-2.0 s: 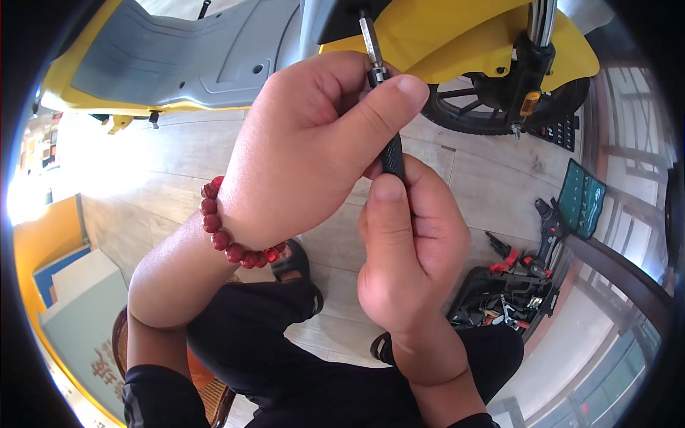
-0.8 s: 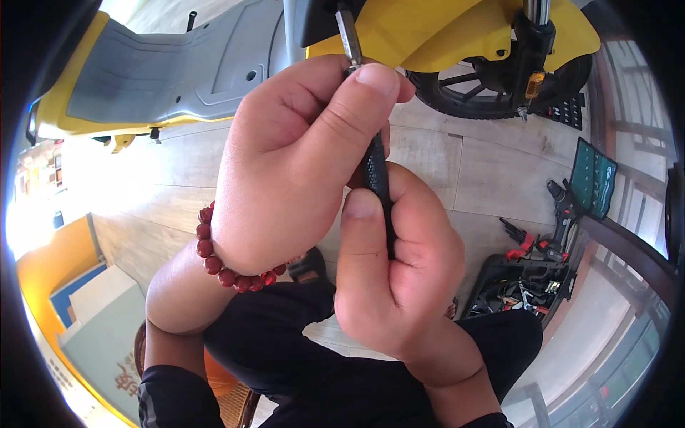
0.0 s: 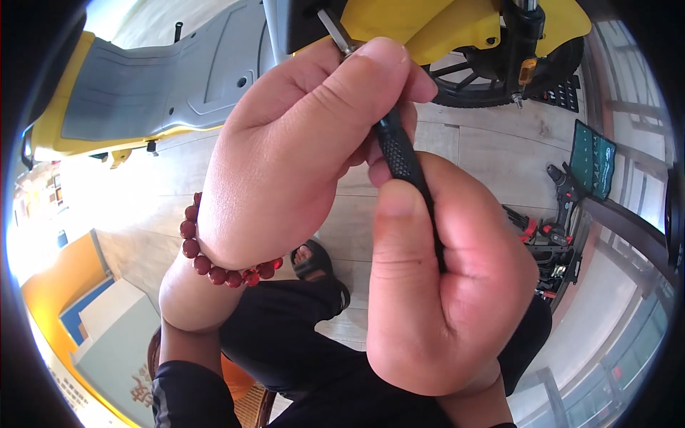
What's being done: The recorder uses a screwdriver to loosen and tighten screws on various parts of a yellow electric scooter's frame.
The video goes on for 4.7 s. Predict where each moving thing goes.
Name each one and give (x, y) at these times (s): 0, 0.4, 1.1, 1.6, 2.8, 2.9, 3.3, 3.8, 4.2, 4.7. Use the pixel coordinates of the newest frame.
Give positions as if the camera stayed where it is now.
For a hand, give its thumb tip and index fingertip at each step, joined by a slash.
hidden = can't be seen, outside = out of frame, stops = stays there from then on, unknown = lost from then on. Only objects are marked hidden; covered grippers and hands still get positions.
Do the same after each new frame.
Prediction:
black-handled screwdriver: (396, 148) (399, 145) (384, 156) (386, 153) (358, 153) (376, 165) (371, 160) (369, 173) (372, 173) (376, 158)
left hand: (367, 35)/(410, 88) (342, 27)/(404, 75) (322, 55)/(392, 60) (327, 60)/(392, 58) (329, 42)/(386, 53) (316, 39)/(377, 53) (318, 47)/(377, 52) (315, 42)/(368, 48) (312, 50)/(376, 70) (313, 50)/(369, 56)
right hand: (394, 196)/(388, 165) (383, 212)/(425, 170) (374, 234)/(385, 165) (365, 195)/(356, 167) (331, 208)/(355, 189) (334, 230)/(370, 174) (367, 217)/(360, 186) (443, 177)/(347, 286) (336, 244)/(359, 210) (369, 239)/(407, 252)

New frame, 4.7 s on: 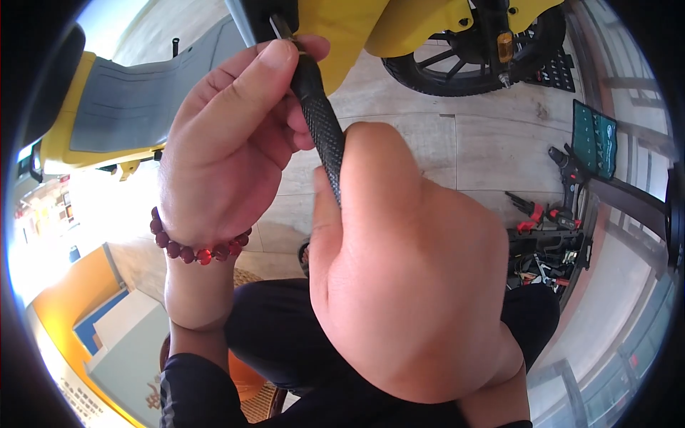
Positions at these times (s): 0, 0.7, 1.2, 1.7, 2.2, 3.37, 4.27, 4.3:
black-handled screwdriver: (325, 134) (326, 152) (326, 144) (304, 145) (290, 155) (314, 150) (332, 150) (329, 150)
left hand: (259, 54)/(319, 51) (283, 62)/(320, 57) (275, 61)/(338, 51) (259, 83)/(305, 65) (257, 99)/(298, 74) (264, 80)/(306, 53) (268, 78)/(326, 42) (270, 79)/(327, 44)
right hand: (334, 212)/(365, 217) (337, 215)/(347, 195) (321, 221)/(335, 149) (305, 187)/(249, 202) (277, 222)/(283, 198) (323, 215)/(324, 205) (378, 201)/(307, 143) (392, 180)/(296, 146)

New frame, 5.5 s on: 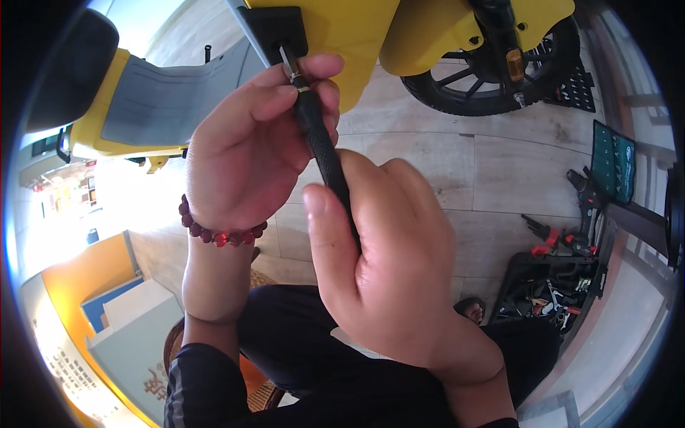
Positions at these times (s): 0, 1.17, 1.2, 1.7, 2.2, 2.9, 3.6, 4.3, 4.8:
black-handled screwdriver: (325, 154) (334, 151) (333, 149) (335, 143) (321, 153) (327, 150) (331, 147) (336, 144) (339, 144)
left hand: (271, 96)/(329, 65) (286, 98)/(332, 76) (286, 96)/(332, 75) (288, 88)/(333, 70) (287, 96)/(330, 76) (288, 97)/(330, 72) (291, 96)/(331, 71) (301, 96)/(337, 71) (307, 92)/(335, 69)
right hand: (320, 207)/(335, 170) (332, 190)/(340, 191) (333, 187)/(339, 187) (354, 168)/(315, 187) (318, 187)/(309, 184) (324, 185)/(323, 177) (328, 187)/(324, 178) (343, 180)/(322, 180) (358, 171)/(321, 184)

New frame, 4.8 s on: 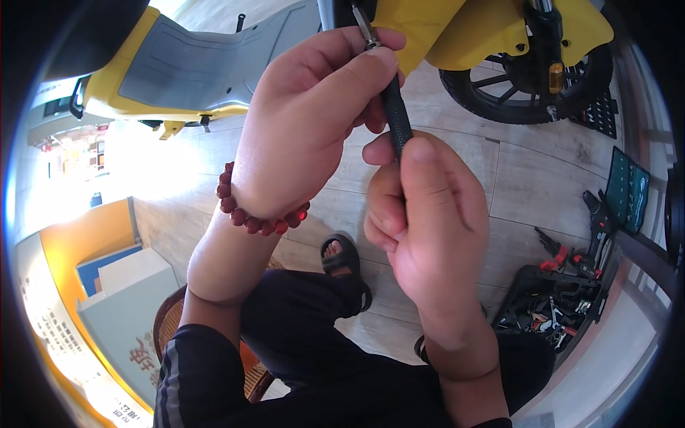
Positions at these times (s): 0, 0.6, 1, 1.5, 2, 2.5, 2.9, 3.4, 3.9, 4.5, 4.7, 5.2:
black-handled screwdriver: (397, 116) (402, 114) (402, 121) (423, 171) (581, 178) (557, 205) (504, 215) (498, 184) (464, 233) (436, 241) (435, 265) (439, 274)
left hand: (371, 56)/(396, 44) (359, 30)/(409, 40) (354, 40)/(400, 31) (391, 102)/(421, 94) unknown
right hand: (418, 145)/(371, 154) (410, 146)/(416, 136) (392, 178)/(409, 121) (412, 231)/(429, 151) (595, 245)/(577, 202) (565, 262)/(537, 233) (525, 271)/(494, 243) (515, 271)/(470, 232) (485, 312)/(448, 281) (447, 280)/(456, 268) (448, 306)/(452, 295) (454, 309)/(456, 304)

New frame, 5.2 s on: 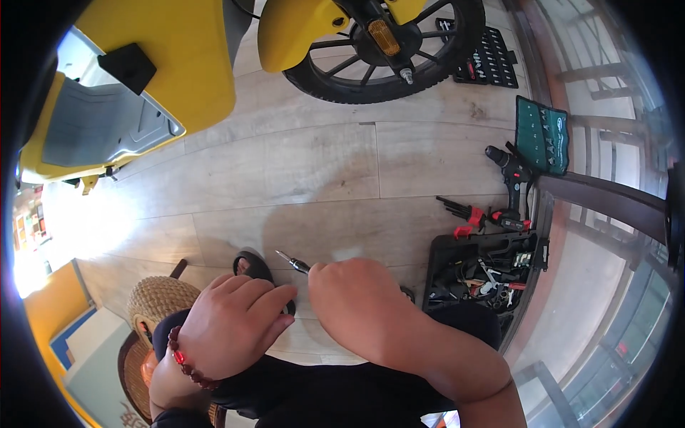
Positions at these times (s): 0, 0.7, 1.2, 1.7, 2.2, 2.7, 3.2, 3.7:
black-handled screwdriver: (306, 270) (282, 269) (271, 265) (281, 272) (293, 280) (291, 239) (323, 284) hidden
left hand: (286, 321)/(288, 294) (278, 306)/(285, 277) (265, 297)/(271, 275) (280, 292)/(294, 269) (258, 293)/(269, 268) (255, 284)/(261, 239) (311, 325)/(303, 311) (343, 366)/(346, 365)
right hand: (332, 301)/(334, 296) (312, 317)/(313, 310) (291, 314)/(292, 314) (315, 315)/(319, 313) (315, 292)/(314, 280) (307, 211)/(302, 216) (319, 254)/(322, 262) (428, 387)/(441, 371)

